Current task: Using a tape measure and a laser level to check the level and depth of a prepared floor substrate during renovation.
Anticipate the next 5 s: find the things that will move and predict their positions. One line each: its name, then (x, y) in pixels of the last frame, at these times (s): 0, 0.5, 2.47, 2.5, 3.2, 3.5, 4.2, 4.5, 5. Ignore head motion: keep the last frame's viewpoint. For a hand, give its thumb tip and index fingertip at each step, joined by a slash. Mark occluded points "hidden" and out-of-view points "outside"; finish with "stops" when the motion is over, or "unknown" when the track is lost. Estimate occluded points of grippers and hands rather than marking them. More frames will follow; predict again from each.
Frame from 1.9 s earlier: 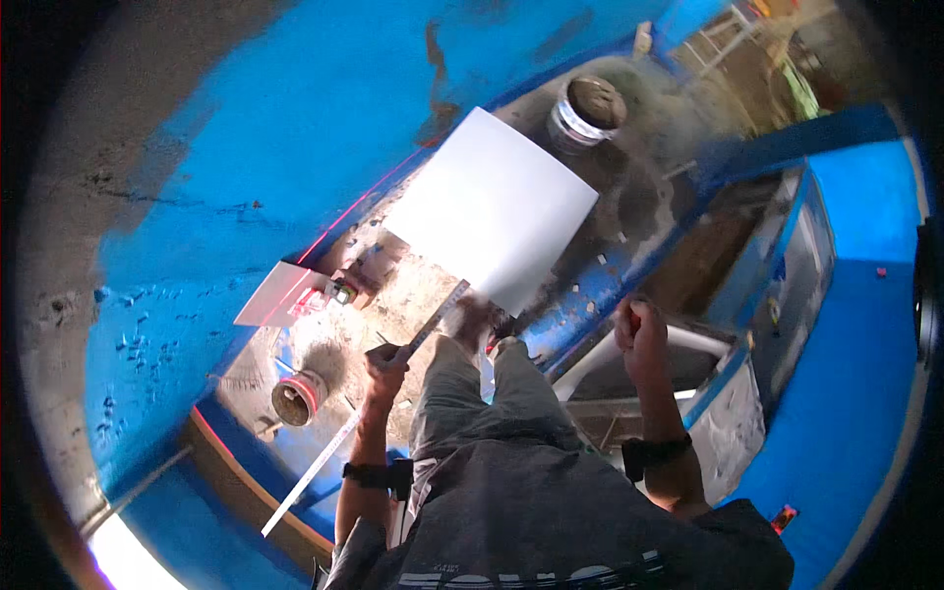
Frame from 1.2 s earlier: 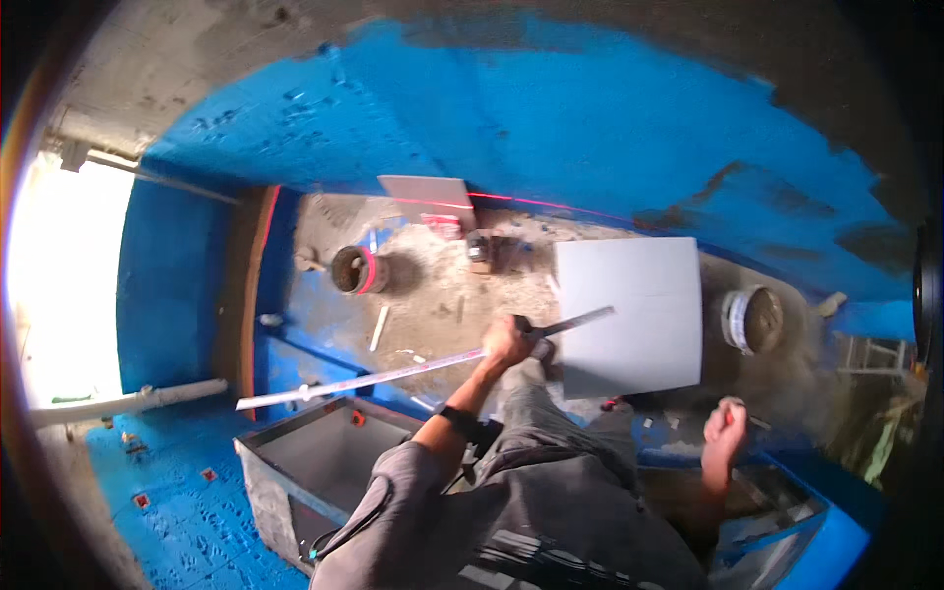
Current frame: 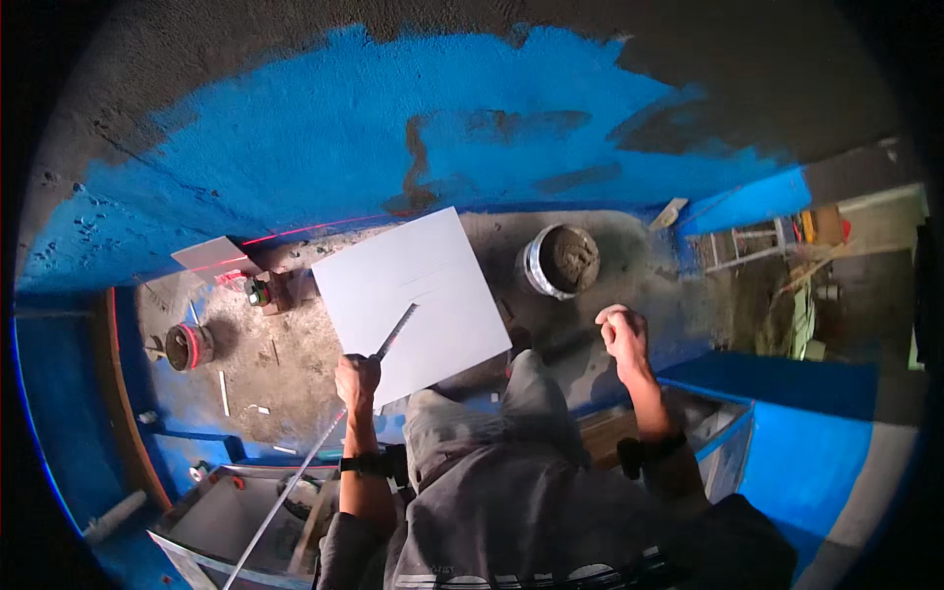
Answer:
long tape measure strip: (327, 434) (449, 353) (469, 347) (475, 345) (522, 354) stops
red pencil: hidden hidden hidden hidden (459, 290) (456, 292) (444, 307) stops
left hand: (368, 358)/(366, 366) (447, 358)/(456, 365) (462, 350)/(470, 350) (469, 347)/(476, 347) (489, 330)/(490, 329) stops
right hand: (610, 313)/(602, 324) (487, 230)/(493, 232) (490, 256)/(496, 251) (489, 257)/(495, 252) (450, 290)/(460, 292) (439, 293)/(445, 294) (447, 304)/(443, 305) stops

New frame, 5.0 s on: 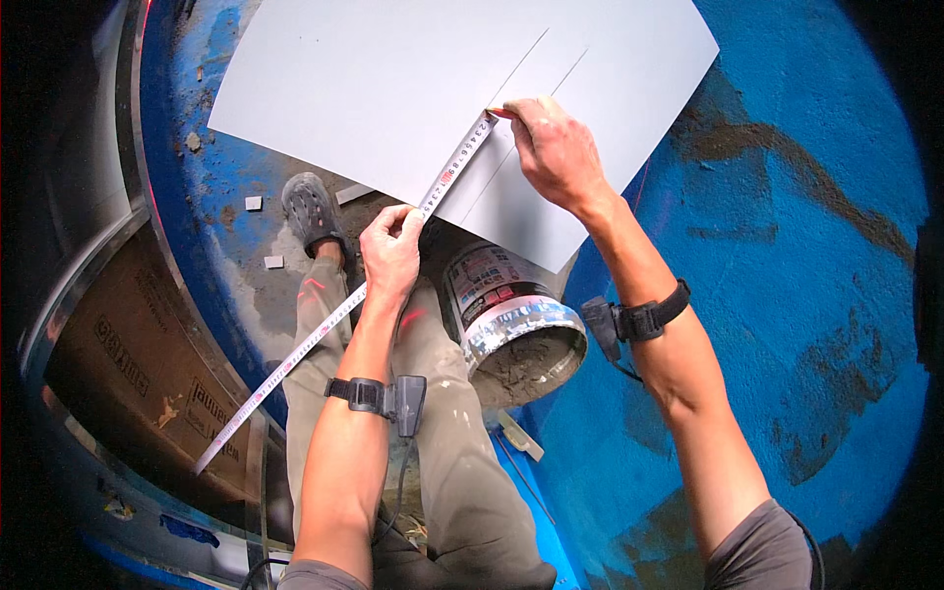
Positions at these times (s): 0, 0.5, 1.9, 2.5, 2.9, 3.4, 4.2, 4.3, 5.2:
long tape measure strip: (354, 299) (355, 301) (391, 307) (382, 305) (395, 309) (351, 311) (339, 316) stops
red pencil: (510, 115) (508, 115) (534, 136) (521, 124) (555, 141) (504, 147) (456, 168) (450, 171) (487, 152)
left hand: (419, 213)/(418, 212) (419, 214)/(418, 213) (452, 229)/(452, 230) (440, 224)/(440, 226) (458, 233)/(457, 233) (409, 222)/(406, 226) (420, 213)/(421, 214) stops
right hand: (519, 122)/(511, 112) (518, 122)/(510, 114) (552, 148)/(541, 138) (537, 135)/(528, 128) (561, 147)/(559, 142) (515, 157)/(516, 147) unknown

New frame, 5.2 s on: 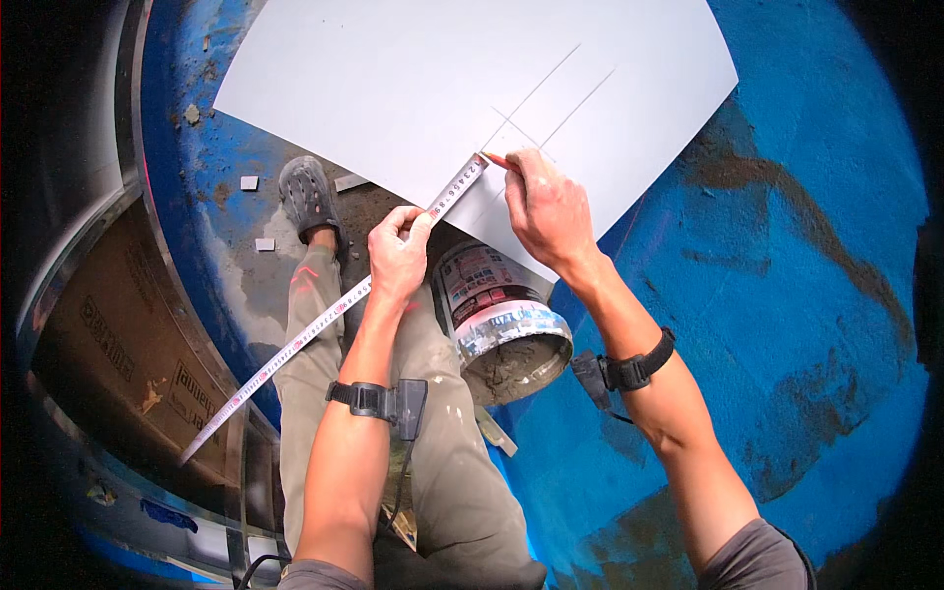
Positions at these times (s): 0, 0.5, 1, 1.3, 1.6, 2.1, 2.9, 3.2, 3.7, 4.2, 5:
long tape measure strip: (338, 308) (338, 309) (338, 313) (343, 311) (350, 317) (357, 320) (377, 325) (383, 373) hidden hidden hidden
red pencil: (503, 162) (497, 161) (498, 162) (499, 164) (506, 171) (511, 173) (541, 203) (668, 265) (746, 365) (843, 317) outside
left hand: (428, 216)/(428, 219) (430, 216)/(430, 220) (433, 217)/(432, 220) (433, 217)/(433, 222) (446, 226)/(444, 230) (452, 227)/(451, 230) (474, 242)/(474, 244) (540, 280)/(536, 274) unknown
right hand: (512, 176)/(512, 163) (506, 173)/(506, 165) (511, 176)/(512, 170) (511, 179)/(506, 168) (521, 191)/(513, 177) (527, 192)/(520, 181) (552, 219)/(549, 209) (674, 277)/(669, 266) (745, 378)/(740, 361) (799, 380)/(805, 351) outside

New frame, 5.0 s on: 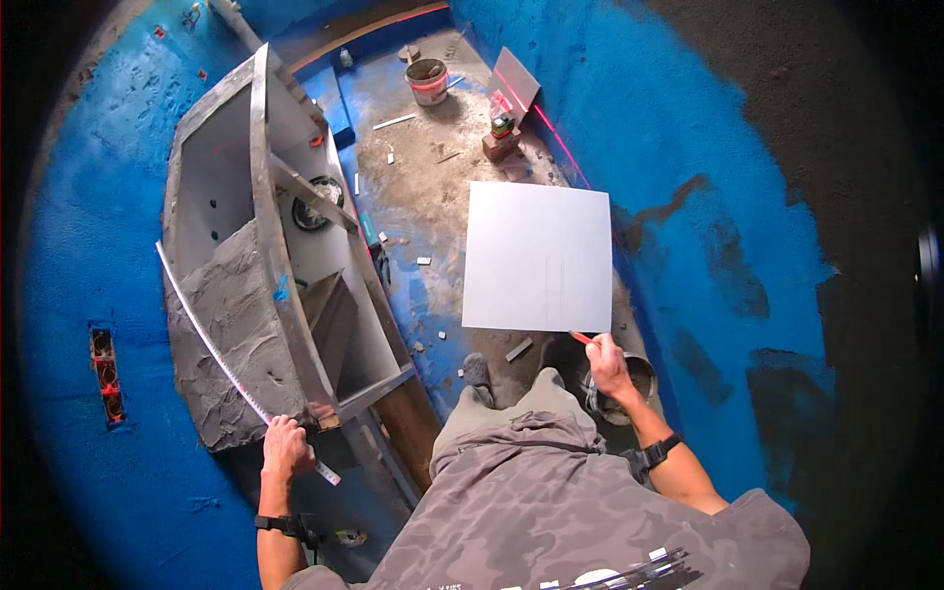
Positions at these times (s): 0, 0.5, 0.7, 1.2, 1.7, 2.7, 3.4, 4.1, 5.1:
long tape measure strip: (224, 369) (235, 375) (240, 377) (174, 294) (359, 94) (381, 39) (384, 12) (346, 25) (452, 5)
red pencil: (584, 339) (427, 367) (454, 362) (570, 339) (573, 291) hidden hidden hidden hidden
left hand: (305, 445)/(299, 440) (300, 439)/(293, 436) (302, 438)/(295, 447) (262, 422)/(257, 426) (299, 239)/(292, 234) (290, 129)/(285, 128) (288, 53)/(282, 50) outside outside
right hand: (592, 343)/(594, 344) (435, 363)/(443, 358) (460, 363)/(464, 359) (574, 325)/(570, 333) (581, 260)/(573, 271) (490, 103)/(482, 114) (456, 5)/outside (415, 13)/(422, 14) (456, 18)/(461, 18)

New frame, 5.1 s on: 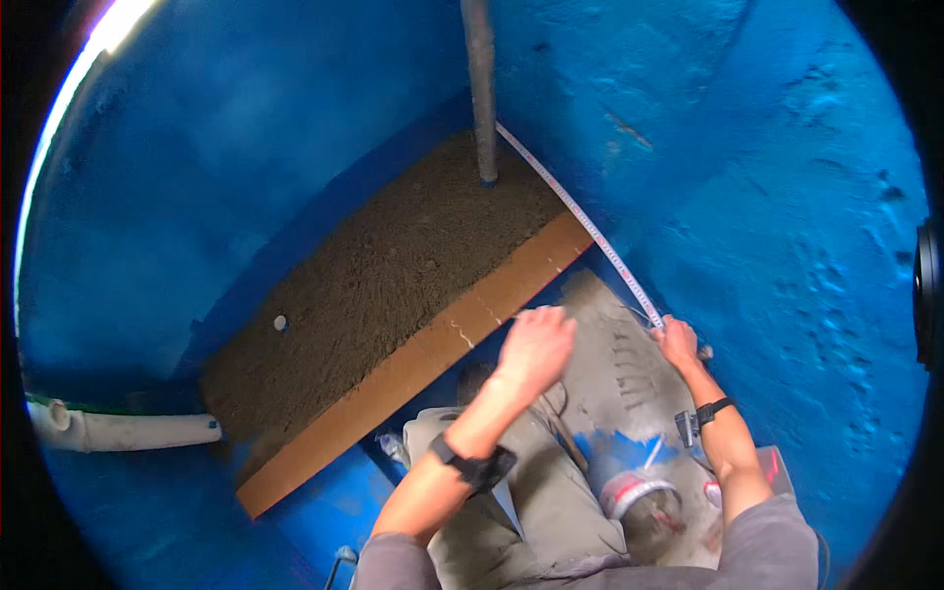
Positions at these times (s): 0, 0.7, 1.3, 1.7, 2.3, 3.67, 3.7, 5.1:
long tape measure strip: (609, 251) (598, 234) (605, 251) (603, 252) (603, 252) (637, 251) (640, 248) (275, 544)
left hand: (559, 343)/(560, 333) (545, 341)/(541, 336) (542, 348)/(543, 336) (541, 342)/(540, 336) (537, 349)/(540, 331) (608, 368)/(589, 365) (614, 370)/(594, 369) (340, 585)/(342, 584)
right hand: (654, 332)/(665, 327) (633, 294)/(642, 292) (631, 293)/(637, 288) (630, 292)/(635, 288) (633, 291)/(635, 289) (620, 391)/(629, 392) (618, 392)/(627, 393) (445, 457)/(451, 450)

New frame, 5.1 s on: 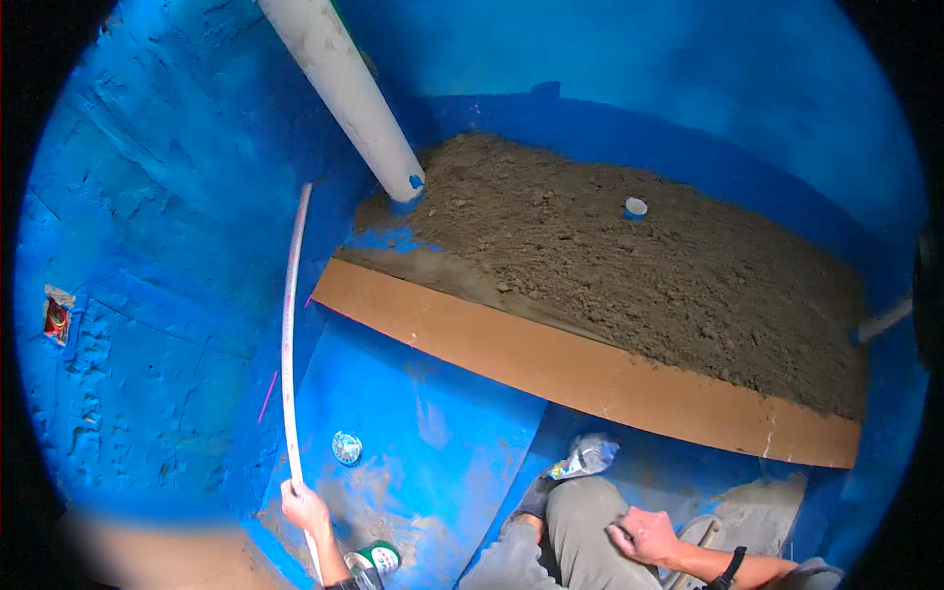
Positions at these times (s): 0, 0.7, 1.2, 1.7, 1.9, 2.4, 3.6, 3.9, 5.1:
long tape measure strip: (288, 369) (328, 312) (319, 312) (318, 313) (317, 312) (317, 313) (322, 303) stops
left hand: (294, 483)/(295, 482) (305, 351)/(305, 351) (304, 333)/(304, 333) (304, 335)/(304, 334) (302, 335)/(302, 333) (303, 332)/(301, 332) (754, 272)/(727, 252) (760, 480)/(761, 466) (734, 501)/(732, 489)
right hand: (611, 532)/(625, 532) (592, 506)/(596, 503) (595, 497)/(597, 495) (598, 496)/(599, 493) (596, 495)/(597, 493) (597, 494)/(598, 493) (576, 500)/(585, 492) (576, 490)/(569, 489) (572, 494)/(583, 489)

